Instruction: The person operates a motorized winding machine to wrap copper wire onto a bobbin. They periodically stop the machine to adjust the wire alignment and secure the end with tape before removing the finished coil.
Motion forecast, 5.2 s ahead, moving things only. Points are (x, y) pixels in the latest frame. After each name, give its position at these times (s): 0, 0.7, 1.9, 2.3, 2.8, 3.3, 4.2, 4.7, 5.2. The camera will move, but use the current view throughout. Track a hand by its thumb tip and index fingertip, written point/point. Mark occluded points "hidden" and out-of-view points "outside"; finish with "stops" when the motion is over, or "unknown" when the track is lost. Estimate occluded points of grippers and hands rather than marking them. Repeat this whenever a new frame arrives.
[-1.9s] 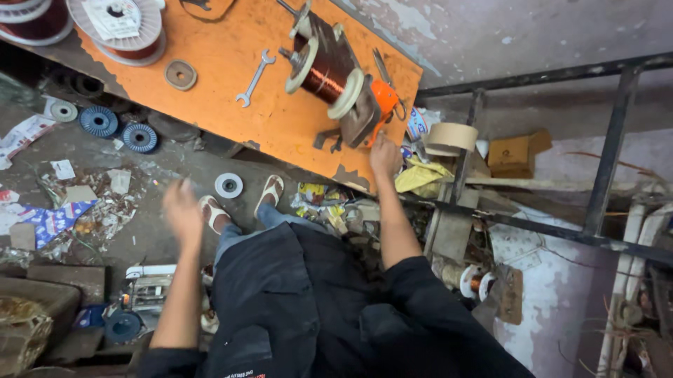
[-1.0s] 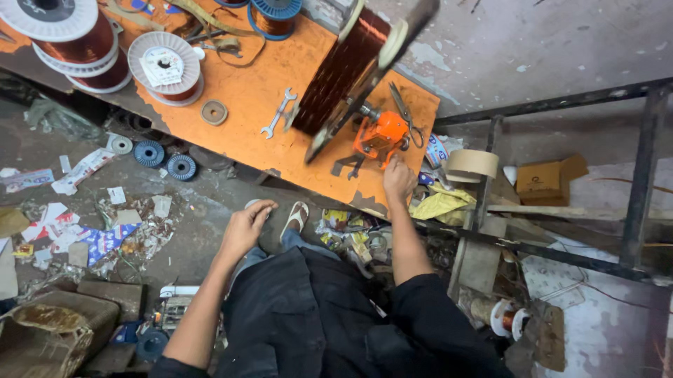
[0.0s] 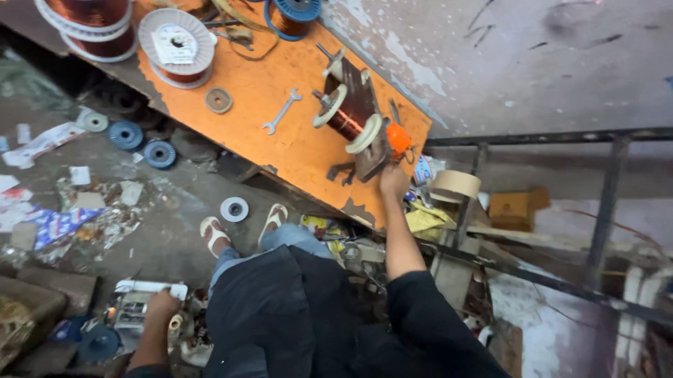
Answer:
wooden winding frame with copper coil: (352, 113) (367, 95) (364, 79) (367, 73) (390, 58) (393, 74) (383, 87) stops
winding machine crank handle: (393, 166) hidden hidden hidden (403, 182) stops
left hand: (185, 286)/(176, 277) (343, 140)/(337, 128) (278, 53)/(267, 52) (273, 38)/(269, 41) (390, 126)/(397, 112) (379, 119)/(378, 83) (364, 132)/(365, 116) (365, 129)/(360, 128) (375, 121)/(379, 110)
right hand: (390, 162)/(392, 172) (403, 82)/(371, 78) (361, 98)/(356, 75) (359, 96)/(353, 73) (380, 139)/(386, 106) (430, 141)/(430, 134) (421, 111)/(422, 101) (390, 108)/(375, 98) (387, 105)/(375, 100)

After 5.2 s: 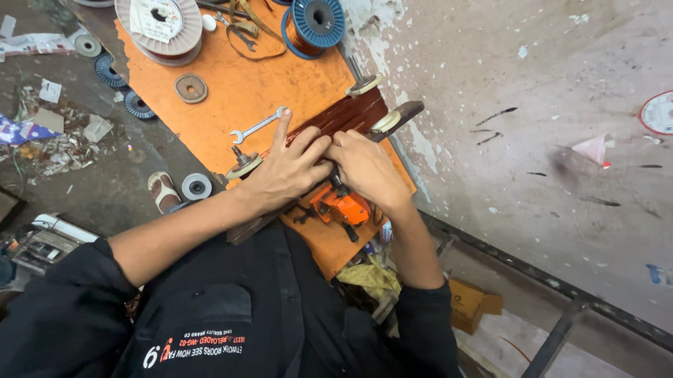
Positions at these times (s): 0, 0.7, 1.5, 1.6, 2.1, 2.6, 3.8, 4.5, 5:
wooden winding frame with copper coil: (331, 136) (333, 135) (329, 142) (331, 138) (346, 130) (351, 126) (345, 137) (335, 142) (338, 139)
left hand: (314, 173)/(323, 163) (311, 152)/(319, 144) (317, 155)/(317, 148) (319, 158)/(320, 145) (313, 164)/(329, 153) (317, 166)/(333, 155) (330, 152)/(328, 151) (315, 158)/(329, 153) (314, 158)/(333, 155)
right hand: (334, 161)/(323, 150) (330, 157)/(333, 148) (330, 170)/(330, 166) (330, 168)/(330, 164) (323, 150)/(328, 145) (324, 150)/(329, 145) (327, 160)/(335, 156) (336, 167)/(344, 164) (348, 159)/(352, 148)

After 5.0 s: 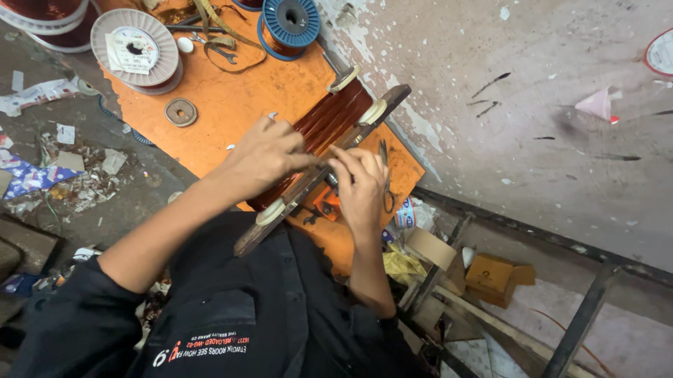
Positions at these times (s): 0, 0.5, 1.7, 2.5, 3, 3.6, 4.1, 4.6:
wooden winding frame with copper coil: (316, 145) (316, 142) (318, 134) (320, 140) (322, 141) (316, 156) (309, 170) (309, 170)
large metal scissors: (386, 176) (386, 176) (386, 176) (388, 170) (387, 176) (402, 195) (368, 198) (390, 176)
left hand: (297, 166)/(316, 159) (306, 160)/(315, 149) (302, 173)/(315, 161) (306, 169)/(313, 147) (319, 169)/(319, 159) (314, 168)/(313, 159) (315, 159)/(316, 147) (233, 168)/(239, 170)
right hand: (331, 161)/(334, 149) (317, 169)/(322, 163) (315, 152)/(315, 140) (381, 191)/(391, 180) (381, 198)/(389, 188) (394, 219)/(413, 190) (365, 229)/(380, 193) (384, 197)/(400, 181)

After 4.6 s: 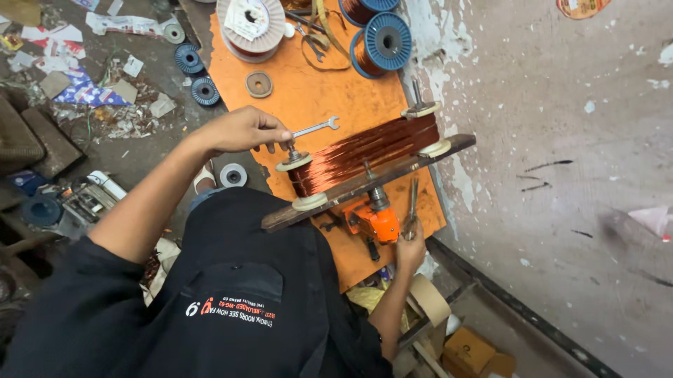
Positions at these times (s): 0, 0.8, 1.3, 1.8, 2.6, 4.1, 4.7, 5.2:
wooden winding frame with copper coil: (365, 161) (365, 161) (355, 151) (351, 139) stops
large metal scissors: (411, 210) (397, 195) stops
left hand: (289, 137)/(290, 142) (205, 50)/(204, 44) outside/(191, 9) outside (246, 178)/(257, 166) (231, 189)/(230, 191) (247, 175)/(259, 174) (254, 161)/(261, 164)
right hand: (398, 227)/(419, 218) (432, 237)/(439, 229) (323, 206)/(307, 193) (271, 181)/(264, 171) (335, 202)/(342, 190) (252, 175)/(246, 168) (228, 193)/(232, 183) (245, 158)/(252, 161)

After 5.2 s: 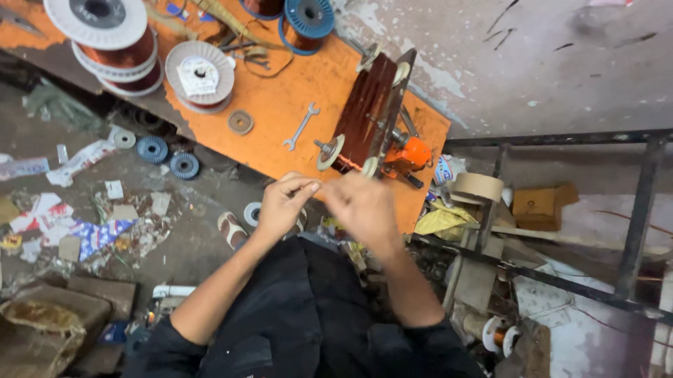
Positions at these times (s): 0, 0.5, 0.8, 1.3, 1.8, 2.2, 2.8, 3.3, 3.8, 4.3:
large metal scissors: (409, 126) (409, 126) (409, 126) (409, 126) (409, 126) (409, 126) (409, 126) (409, 126) (419, 138) (444, 138)
left hand: (314, 187)/(318, 185) (317, 183)/(320, 181) (317, 185)/(320, 182) (320, 185)/(322, 180) (321, 184)/(324, 181) (323, 182)/(326, 178) (337, 181)/(337, 177) (338, 172)/(344, 174) (330, 162)/(337, 166) (333, 160)/(337, 162)
right hand: (322, 188)/(326, 186) (319, 197)/(322, 195) (322, 193)/(327, 190) (329, 192)/(334, 191) (334, 186)/(336, 183) (334, 186)/(339, 181) (357, 169)/(359, 163) (363, 168)/(366, 163) (421, 156)/(430, 142) (430, 159)/(442, 140)

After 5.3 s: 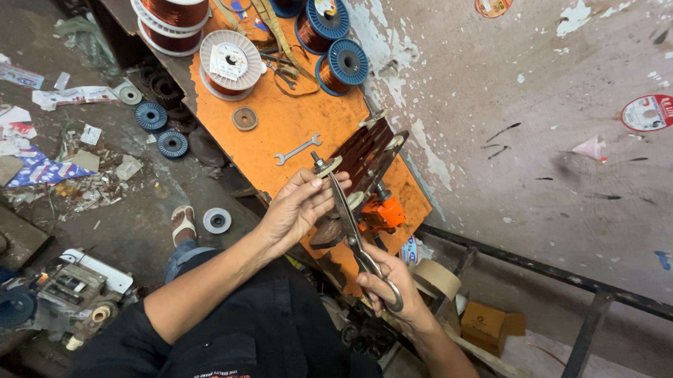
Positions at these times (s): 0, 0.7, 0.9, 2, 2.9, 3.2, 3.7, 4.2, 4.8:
wooden winding frame with copper coil: (363, 168) (363, 168) (363, 168) (363, 168) (363, 168) (363, 168) (363, 168) (363, 168) (345, 155)
large metal scissors: (357, 244) (392, 206) stops
left hand: (317, 182)/(315, 184) (303, 163)/(305, 168) (303, 164)/(309, 163) (308, 177)/(314, 183) (315, 210)/(317, 199) (317, 205)/(316, 198) (319, 202)/(318, 195) (319, 203)/(310, 199) (328, 239)/(331, 219)
right hand: (357, 277)/(351, 241) (388, 200)/(389, 201) (401, 187)/(404, 189) (329, 185)/(328, 173) (357, 196)/(357, 186) (349, 201)/(349, 194) (345, 205)/(345, 197) (348, 205)/(346, 198) (334, 226)/(330, 216)

